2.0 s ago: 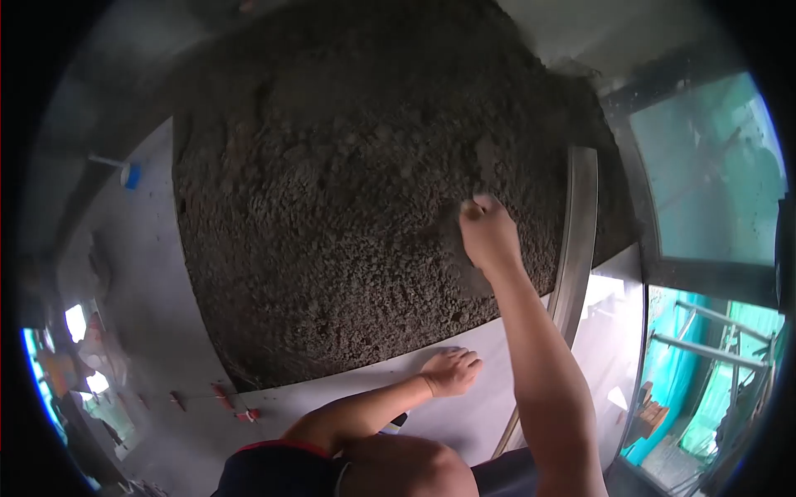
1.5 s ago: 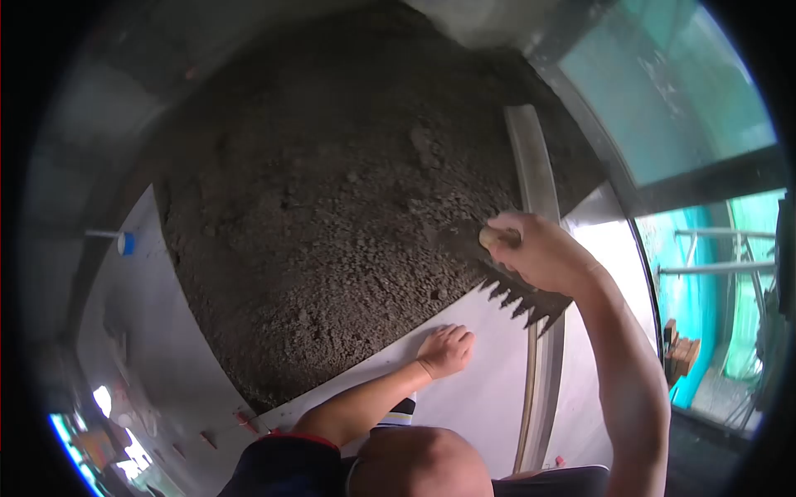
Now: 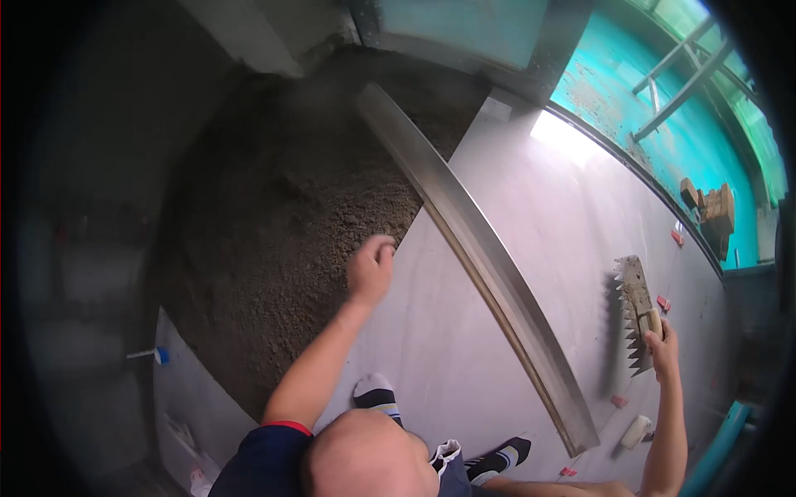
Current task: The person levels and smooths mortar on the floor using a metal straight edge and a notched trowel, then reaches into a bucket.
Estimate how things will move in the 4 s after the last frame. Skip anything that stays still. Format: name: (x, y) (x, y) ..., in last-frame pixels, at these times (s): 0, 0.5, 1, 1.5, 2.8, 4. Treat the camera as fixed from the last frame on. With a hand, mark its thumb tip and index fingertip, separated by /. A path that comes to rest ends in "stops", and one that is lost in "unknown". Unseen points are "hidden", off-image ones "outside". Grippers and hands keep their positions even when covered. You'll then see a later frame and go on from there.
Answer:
notched metal trowel with pale handle: (636, 314) (417, 256) (409, 235) (486, 242) (635, 316) (635, 316)
long metal straight edge: (491, 267) (491, 267) (491, 267) (491, 267) (452, 254) (438, 271)
left hand: (388, 248)/(390, 240) (442, 340)/(443, 334) (443, 346)/(443, 341) (437, 332)/(441, 322) (482, 271)/(452, 285) (462, 291)/(456, 296)
right hand: (647, 331)/(649, 318) (410, 243)/(415, 233) (367, 205)/(370, 198) (492, 218)/(499, 211) (563, 417)/(571, 416) (574, 447)/(578, 426)

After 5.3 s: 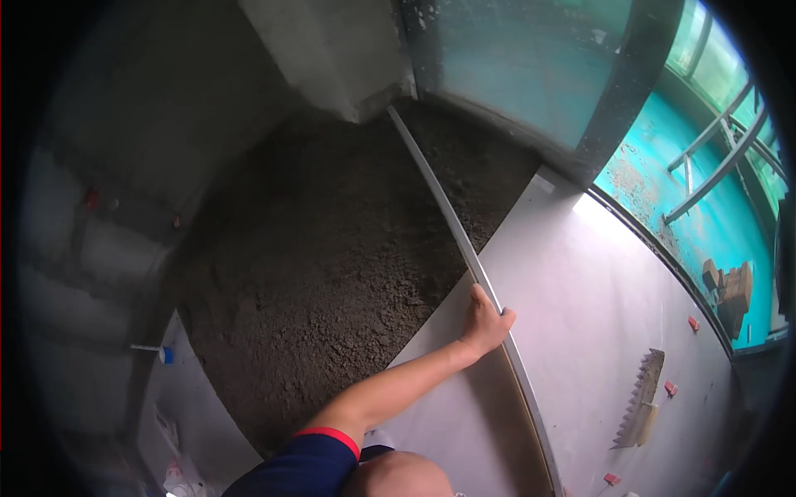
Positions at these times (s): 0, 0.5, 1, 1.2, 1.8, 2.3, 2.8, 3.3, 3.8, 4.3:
notched metal trowel with pale handle: (641, 400) (641, 400) (641, 400) (641, 400) (641, 400) (641, 400) (641, 400) (641, 400) (679, 372) (565, 181)
long metal straight edge: (493, 299) (506, 298) (533, 316) (543, 322) (542, 344) (553, 334) (582, 341) (613, 325) stops
left hand: (506, 305)/(486, 296) (525, 316)/(503, 300) unknown

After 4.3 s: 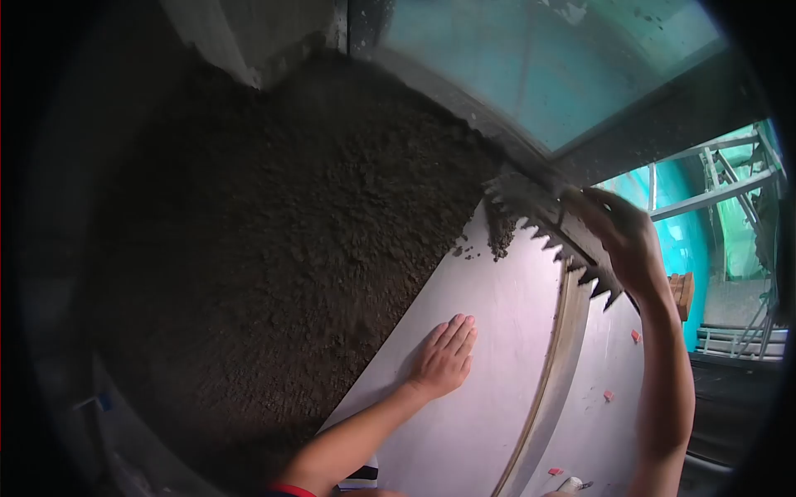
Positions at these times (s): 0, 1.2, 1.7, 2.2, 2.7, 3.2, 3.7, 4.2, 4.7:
notched metal trowel with pale handle: (562, 234) (529, 290) (461, 197) (427, 159) (489, 188) (457, 173) (463, 196) (489, 227) (344, 125)
left hand: (470, 358)/(474, 331) (460, 366)/(470, 349) (427, 395)/(440, 376) (427, 395)/(439, 376) (428, 395)/(441, 376) (426, 394)/(439, 375) (427, 394)/(439, 376) (425, 396)/(436, 375) (424, 403)/(434, 379)
right hand: (588, 210)/(588, 195) (552, 304)/(547, 318) (474, 202)/(459, 218) (413, 176)/(417, 181) (491, 169)/(481, 170) (464, 157)/(445, 164) (461, 181)/(456, 194) (507, 218)/(482, 232) (349, 99)/(332, 119)

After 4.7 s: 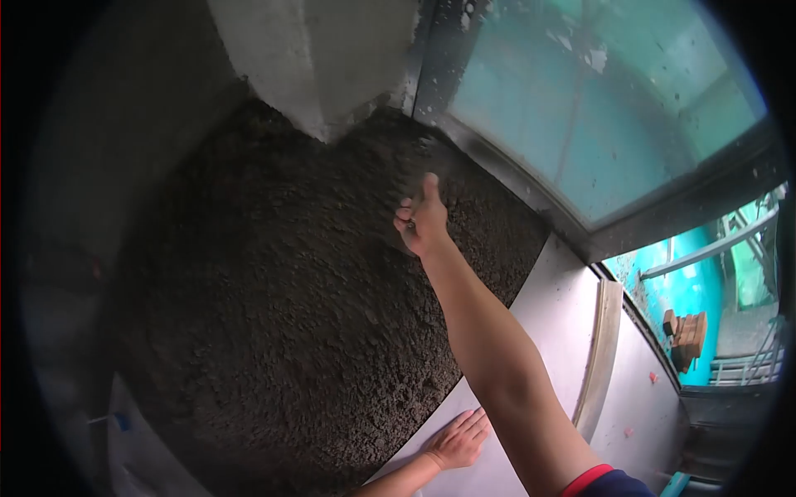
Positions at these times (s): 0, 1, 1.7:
notched metal trowel with pale handle: (418, 196) (432, 146) (424, 160)
left hand: (478, 444)/(487, 424) outside/(375, 488) outside
right hand: (432, 178)/(413, 193) (416, 122)/(445, 141) (412, 132)/(440, 158)

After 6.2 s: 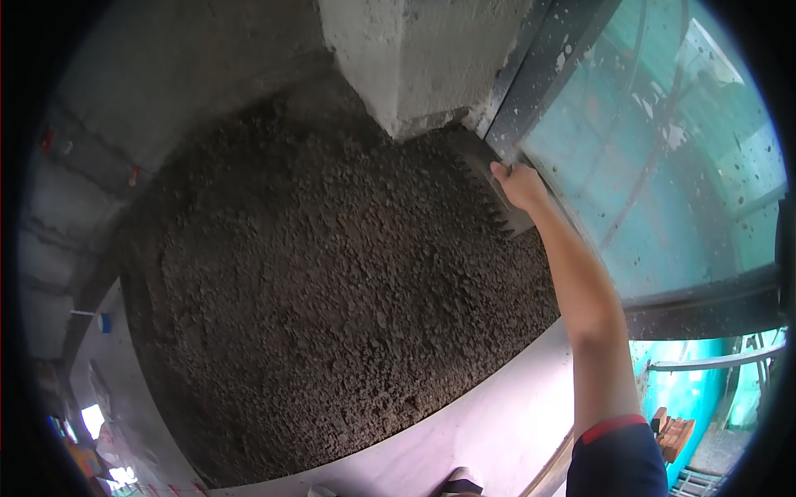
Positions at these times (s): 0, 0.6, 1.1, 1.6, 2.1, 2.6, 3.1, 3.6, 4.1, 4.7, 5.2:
notched metal trowel with pale handle: hidden (428, 209) (386, 265) (484, 231) (520, 281) (551, 338) (502, 300) (497, 311) (333, 301) (590, 410) (600, 464)

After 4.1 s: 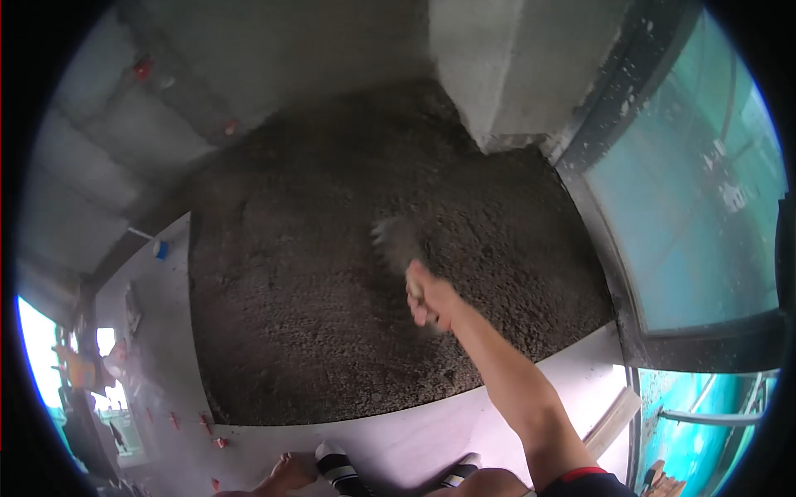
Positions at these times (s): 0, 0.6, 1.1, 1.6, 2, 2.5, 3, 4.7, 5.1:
notched metal trowel with pale handle: (409, 267) (600, 422) outside stops
long metal straight edge: (602, 435) (602, 435) (602, 435) (576, 456) outside outside outside (412, 446) (503, 413)
left hand: (315, 470)/(300, 458) (313, 447)/(311, 446) (365, 459)/(367, 454) (377, 472)/(385, 464) (465, 482)/(477, 480) outside (513, 486)/(534, 490) (406, 393)/(409, 396) (513, 363)/(510, 365)
right hand: (415, 265)/(410, 294) (594, 437)/(595, 441) outside outside outside outside outside outside outside

